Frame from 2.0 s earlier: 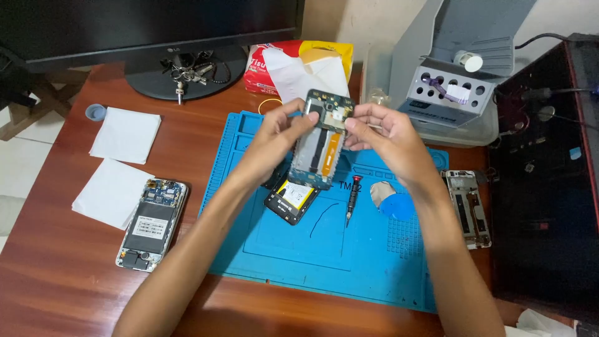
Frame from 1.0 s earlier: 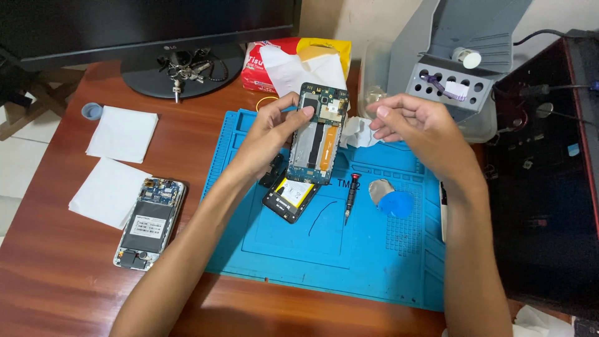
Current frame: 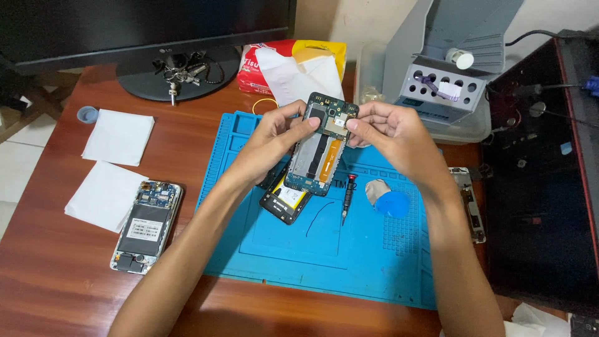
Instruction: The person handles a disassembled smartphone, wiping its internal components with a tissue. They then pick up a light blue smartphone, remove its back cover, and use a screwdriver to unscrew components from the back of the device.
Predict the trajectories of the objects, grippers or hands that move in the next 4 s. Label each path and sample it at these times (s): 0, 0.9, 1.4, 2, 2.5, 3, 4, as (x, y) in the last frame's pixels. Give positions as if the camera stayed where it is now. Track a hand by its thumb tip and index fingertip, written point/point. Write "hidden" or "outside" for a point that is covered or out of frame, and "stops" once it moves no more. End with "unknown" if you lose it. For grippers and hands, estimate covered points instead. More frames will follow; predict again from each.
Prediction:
disassembled phone with orange flex cable: (320, 145) (313, 145) (312, 146) (309, 141) (222, 144) (273, 158) (296, 183)
crumpled white tissue: hidden hidden hidden hidden (332, 133) (365, 130) (337, 132)
left hand: (324, 120)/(324, 131) (324, 119)/(320, 133) (323, 118)/(318, 135) (318, 117)/(315, 131) (233, 120)/(237, 118) (286, 143)/(290, 138) (299, 163)/(296, 150)
right hand: (348, 123)/(342, 122) (345, 125)/(340, 130) (345, 128)/(339, 132) (338, 125)/(336, 131) (330, 130)/(324, 122) (311, 141)/(306, 137) (336, 133)/(329, 126)

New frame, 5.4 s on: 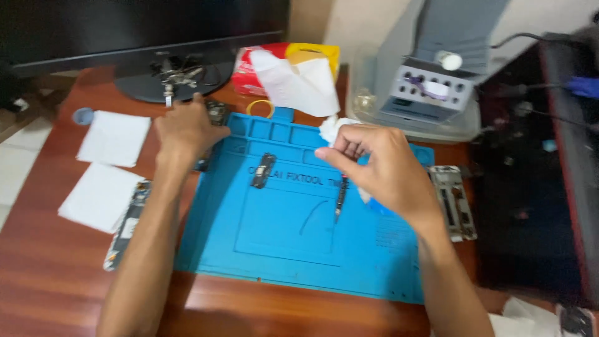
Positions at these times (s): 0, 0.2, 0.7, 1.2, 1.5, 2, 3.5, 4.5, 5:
disassembled phone with orange flex cable: (212, 131) (211, 132) (197, 135) (221, 135) (200, 135) stops
light blue smartphone: hidden outside outside outside outside (483, 157) (367, 149) (315, 119) (332, 150)
light blue phone back cover: hidden outside outside outside outside (483, 157) hidden (315, 119) (332, 150)
yellow rubber band: hidden hidden hidden outside outside (540, 143) (394, 137) (354, 138) (402, 125)
yellow rubber band: hidden hidden hidden outside outside hidden hidden (314, 126) (329, 153)
left hand: (228, 132)/(194, 98) (228, 130)/(198, 100) (214, 129)/(202, 93) (253, 120)/(241, 83) (326, 138)/(311, 94) (417, 199)/(438, 163) (393, 160)/(402, 116) (316, 84)/(323, 88) (349, 119)/(358, 130)
right hand: (321, 157)/(333, 172) (379, 153)/(385, 153) outside outside outside (551, 172)/(531, 149) (408, 132)/(403, 132) (357, 150)/(354, 158) (401, 136)/(397, 145)

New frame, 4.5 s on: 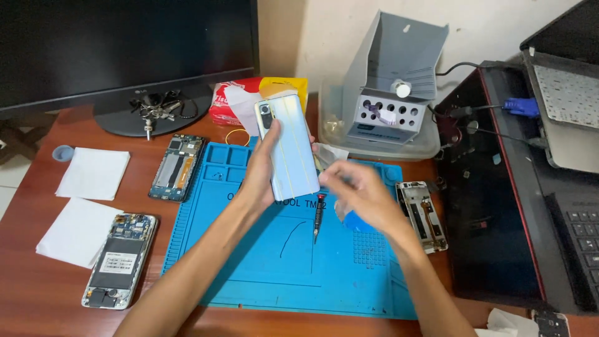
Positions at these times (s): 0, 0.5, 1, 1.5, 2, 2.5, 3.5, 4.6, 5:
light blue smartphone: (287, 147) (307, 174) (302, 164) (309, 169) (336, 176) (340, 170) (322, 177) (315, 187) (305, 169)
light blue phone back cover: (287, 147) (307, 174) (304, 164) (312, 169) (326, 170) (343, 171) (325, 177) (315, 187) (305, 169)
yellow rubber band: (320, 164) (361, 150) (355, 168) (349, 188) (341, 210) stops
yellow rubber band: (284, 154) (300, 178) (302, 170) (313, 171) (346, 154) (348, 156) (310, 198) (332, 210) (342, 216)
left hand: (280, 118)/(291, 119) (314, 147)/(327, 155) (294, 130)/(312, 145) (295, 150)/(311, 126) (339, 167)/(350, 137) (347, 169)/(355, 138) (313, 184)/(325, 191) (306, 157)/(342, 174) (286, 132)/(329, 150)
right hand: (324, 174)/(322, 182) (361, 160)/(360, 168) (323, 182)/(317, 179) (311, 194)/(316, 195) (353, 154)/(343, 166) (362, 152)/(353, 160) (318, 175)/(311, 186) (379, 173)/(379, 179) (335, 182)/(336, 166)

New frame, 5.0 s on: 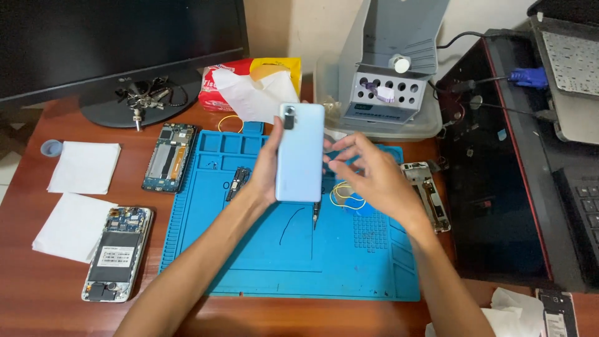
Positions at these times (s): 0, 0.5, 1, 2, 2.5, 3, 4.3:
light blue smartphone: (300, 153) (283, 145) (285, 145) (291, 145) (277, 141) (192, 93) (273, 190)
light blue phone back cover: (300, 153) (286, 145) (287, 146) (304, 143) (319, 140) (289, 163) (289, 152)
black and red screwdriver: (315, 212) (315, 212) (315, 212) (315, 212) (315, 212) (315, 212) (338, 177)
left hand: (279, 114)/(326, 132) (259, 104)/(310, 127) (276, 107)/(301, 122) (289, 113)/(297, 113) (249, 98)/(282, 100) (147, 64)/(213, 59) (251, 160)/(292, 171)
right hand: (332, 166)/(333, 148) (303, 180)/(299, 179) (301, 180)/(303, 181) (307, 161)/(310, 160) (331, 152)/(334, 148) (311, 174)/(311, 171) (338, 184)/(333, 178)

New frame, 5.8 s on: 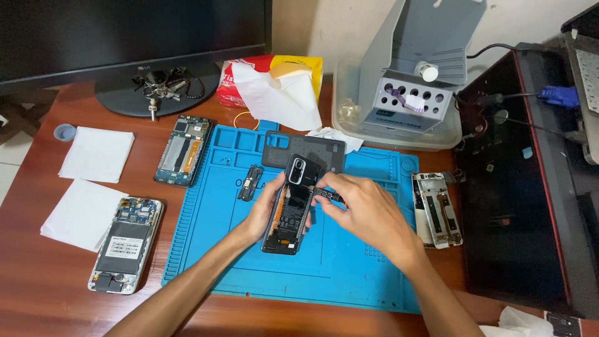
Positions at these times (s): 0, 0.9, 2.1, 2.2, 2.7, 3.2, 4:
black and red screwdriver: (329, 196) (331, 199) (346, 192) (349, 190) (363, 181) (358, 182) (354, 182)
left hand: (281, 174)/(317, 196) (290, 179)/(319, 200) (281, 171)/(319, 194) (279, 168)/(318, 193) (275, 168)/(313, 192) (276, 168)/(314, 192) (275, 162)/(318, 190)
right hand: (326, 202)/(319, 191) (327, 203)/(332, 190) (345, 201)/(343, 199) (354, 191)/(352, 192) (357, 179)/(350, 184) (351, 181)/(351, 190) (350, 180)/(344, 179)

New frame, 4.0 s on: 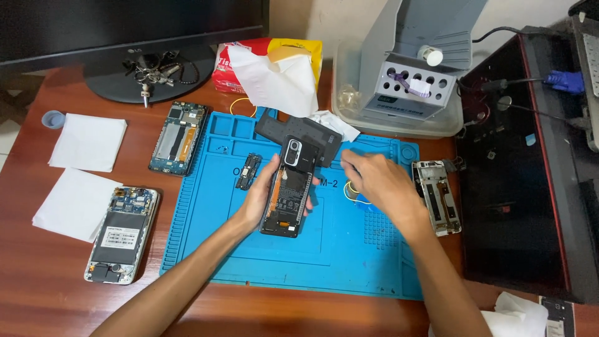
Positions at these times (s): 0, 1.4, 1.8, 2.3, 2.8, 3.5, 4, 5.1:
black and red screwdriver: (355, 170) (335, 175) (335, 175) (338, 179) (341, 183) (337, 186) (335, 189) (343, 188)
left hand: (274, 150)/(318, 179) (281, 193)/(311, 177) (286, 197)/(312, 178) (293, 203)/(310, 168) (299, 206)/(305, 159) (299, 206)/(306, 156) (300, 208)/(308, 158) (306, 205)/(311, 157)
right hand: (351, 169)/(344, 167) (325, 181)/(325, 170) (324, 179)/(325, 169) (328, 179)/(333, 183) (331, 178)/(339, 191) (329, 180)/(341, 198) (332, 192)/(336, 178) (334, 187)/(334, 193)

